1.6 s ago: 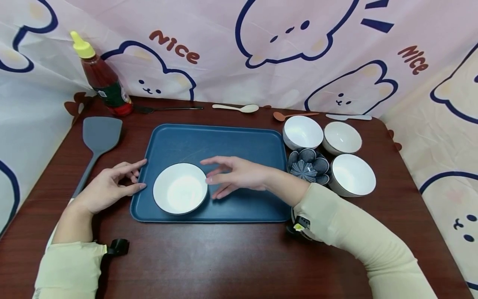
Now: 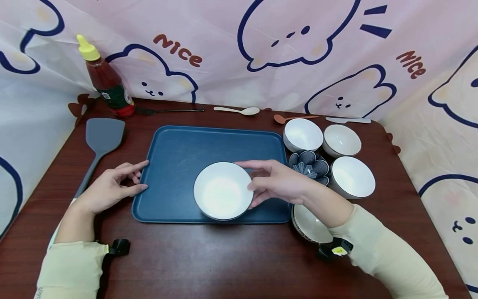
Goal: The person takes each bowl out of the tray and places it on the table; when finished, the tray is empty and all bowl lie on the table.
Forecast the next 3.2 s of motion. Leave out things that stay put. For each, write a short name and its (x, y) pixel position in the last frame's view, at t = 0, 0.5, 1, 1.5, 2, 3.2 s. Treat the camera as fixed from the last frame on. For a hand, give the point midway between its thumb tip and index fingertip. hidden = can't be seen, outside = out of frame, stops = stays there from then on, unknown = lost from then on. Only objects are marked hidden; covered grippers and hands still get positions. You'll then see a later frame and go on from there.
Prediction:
white bowl with dark rim: (223, 191) (259, 189) (293, 189) (326, 189) (361, 201) hidden
right hand: (235, 176) (271, 175) (304, 176) (342, 178) (374, 189) unknown

